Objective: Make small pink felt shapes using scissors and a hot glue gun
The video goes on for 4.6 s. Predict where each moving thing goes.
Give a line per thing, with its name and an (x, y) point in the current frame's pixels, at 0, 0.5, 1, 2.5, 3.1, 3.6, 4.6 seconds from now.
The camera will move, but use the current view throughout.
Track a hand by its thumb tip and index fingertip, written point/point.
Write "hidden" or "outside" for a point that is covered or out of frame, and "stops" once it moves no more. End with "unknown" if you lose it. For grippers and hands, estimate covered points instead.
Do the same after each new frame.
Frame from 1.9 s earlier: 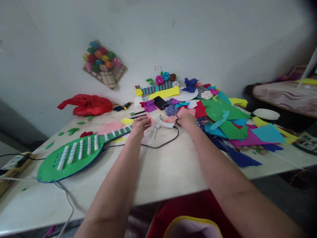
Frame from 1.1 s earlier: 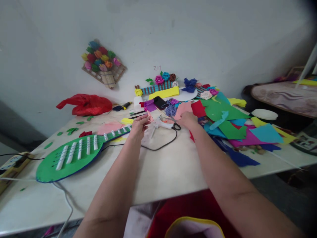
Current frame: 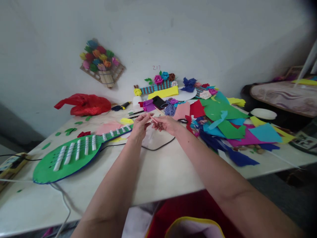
black-handled scissors: (181, 121) (181, 121) (181, 121) (181, 121) (176, 121) (173, 114) (155, 118)
small pink rolled tube: (153, 119) (152, 119) (153, 119) (152, 121) (149, 119) (146, 118) (144, 114)
left hand: (150, 115)/(150, 116) (150, 115)/(149, 118) (150, 114)/(148, 117) (151, 117)/(150, 119) (146, 117)/(147, 117) (143, 116)/(145, 116) (140, 111)/(142, 112)
right hand: (154, 117)/(153, 123) (152, 119)/(152, 124) (153, 117)/(153, 124) (177, 121)/(181, 117) (177, 117)/(182, 116) (176, 116)/(175, 110) (159, 123)/(152, 114)

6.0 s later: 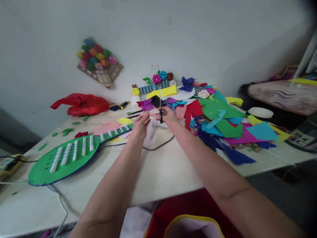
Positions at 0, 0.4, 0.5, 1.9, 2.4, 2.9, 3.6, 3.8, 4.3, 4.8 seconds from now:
black-handled scissors: (161, 111) (161, 111) (161, 111) (158, 120) (157, 120) (156, 120) (155, 120) (154, 120) (169, 112) (160, 113)
small pink rolled tube: (153, 115) (153, 116) (153, 116) (146, 115) (147, 115) (147, 116) (146, 116) (146, 116) (146, 114) (143, 114)
right hand: (153, 114)/(159, 110) (154, 114)/(159, 110) (155, 114)/(159, 109) (152, 122)/(158, 126) (150, 123)/(157, 126) (150, 123)/(157, 126) (150, 124)/(157, 127) (150, 125)/(154, 127) (169, 103)/(166, 112) (153, 115)/(156, 116)

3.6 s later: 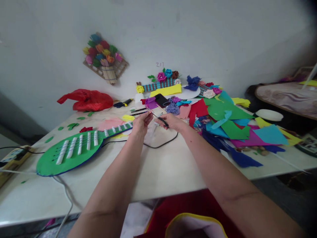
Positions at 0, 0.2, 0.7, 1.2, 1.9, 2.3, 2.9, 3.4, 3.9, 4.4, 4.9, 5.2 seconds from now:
black-handled scissors: (159, 118) (158, 119) (173, 111) (166, 110) (169, 110) (173, 112) (174, 114) (174, 114) (174, 113) (176, 115) (178, 116) (179, 116)
small pink rolled tube: (150, 114) (149, 114) (150, 112) (148, 112) (150, 115) (142, 116) (147, 119) stops
left hand: (149, 113)/(149, 112) (148, 113)/(149, 112) (148, 111)/(149, 109) (147, 110)/(149, 111) (152, 114)/(151, 114) (143, 111)/(143, 112) (144, 117)/(144, 119) (147, 116)/(146, 116) (148, 116)/(145, 116) unknown
right hand: (154, 122)/(161, 125) (153, 122)/(158, 125) (174, 101)/(170, 111) (158, 113)/(160, 114) (165, 113)/(166, 115) (172, 112)/(173, 113) (171, 114)/(173, 114) (170, 115)/(172, 116) (170, 114)/(172, 115) (175, 115)/(176, 114) (178, 116)/(180, 115) (179, 115)/(182, 116)

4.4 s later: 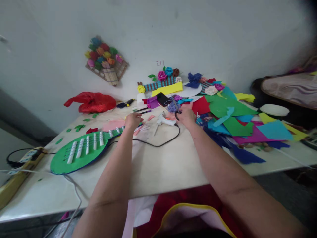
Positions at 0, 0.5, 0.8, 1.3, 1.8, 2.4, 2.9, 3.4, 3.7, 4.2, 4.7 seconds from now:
black-handled scissors: (177, 114) (178, 115) (179, 115) (181, 117) (180, 119) (181, 120) (187, 121) stops
small white tube: hidden hidden hidden hidden (146, 128) (145, 125) (148, 117) (153, 113) (152, 113) (153, 113) (156, 118)
right hand: (176, 113)/(178, 112) (179, 114)/(181, 114) (181, 114)/(183, 114) (183, 115)/(188, 114) (181, 117)/(187, 114) (181, 118)/(185, 114) (166, 113)/(166, 117) (155, 117)/(154, 119) (155, 118)/(156, 118) (156, 117)/(156, 117) (159, 121)/(159, 119)

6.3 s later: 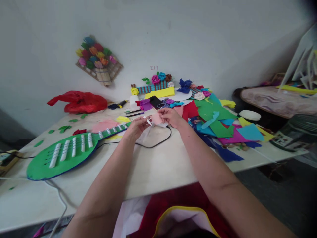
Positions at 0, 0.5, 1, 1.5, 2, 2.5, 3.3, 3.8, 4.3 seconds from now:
small white tube: (149, 122) (149, 124) (149, 124) (147, 122) (149, 120) (144, 116) (147, 114) stops
small pink felt square: (157, 118) (155, 124) (154, 126) (152, 123) (152, 124) (149, 122) (150, 125) (148, 119) (150, 121)
left hand: (148, 119)/(145, 120) (151, 122)/(149, 121) (151, 122)/(148, 123) (147, 118)/(146, 120) (148, 118)/(147, 120) (145, 116)/(143, 118) (151, 118)/(151, 118) (144, 117)/(141, 114) (147, 117)/(143, 113)
right hand: (160, 117)/(158, 113) (156, 121)/(153, 116) (152, 124)/(153, 122) (154, 119)/(156, 119) (153, 113)/(153, 117) (152, 116)/(153, 113) (153, 119)/(149, 117) (154, 113)/(156, 112) (152, 115)/(155, 114)

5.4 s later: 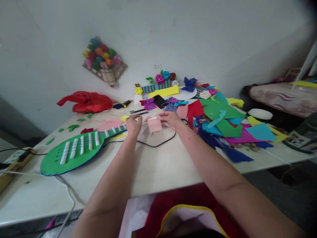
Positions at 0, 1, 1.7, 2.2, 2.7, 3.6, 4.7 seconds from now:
left hand: (141, 117)/(141, 117) (155, 119)/(154, 121) (156, 120)/(155, 119) (155, 120)/(155, 119) (155, 120)/(155, 119) (153, 119)/(153, 117) (153, 119)/(153, 117)

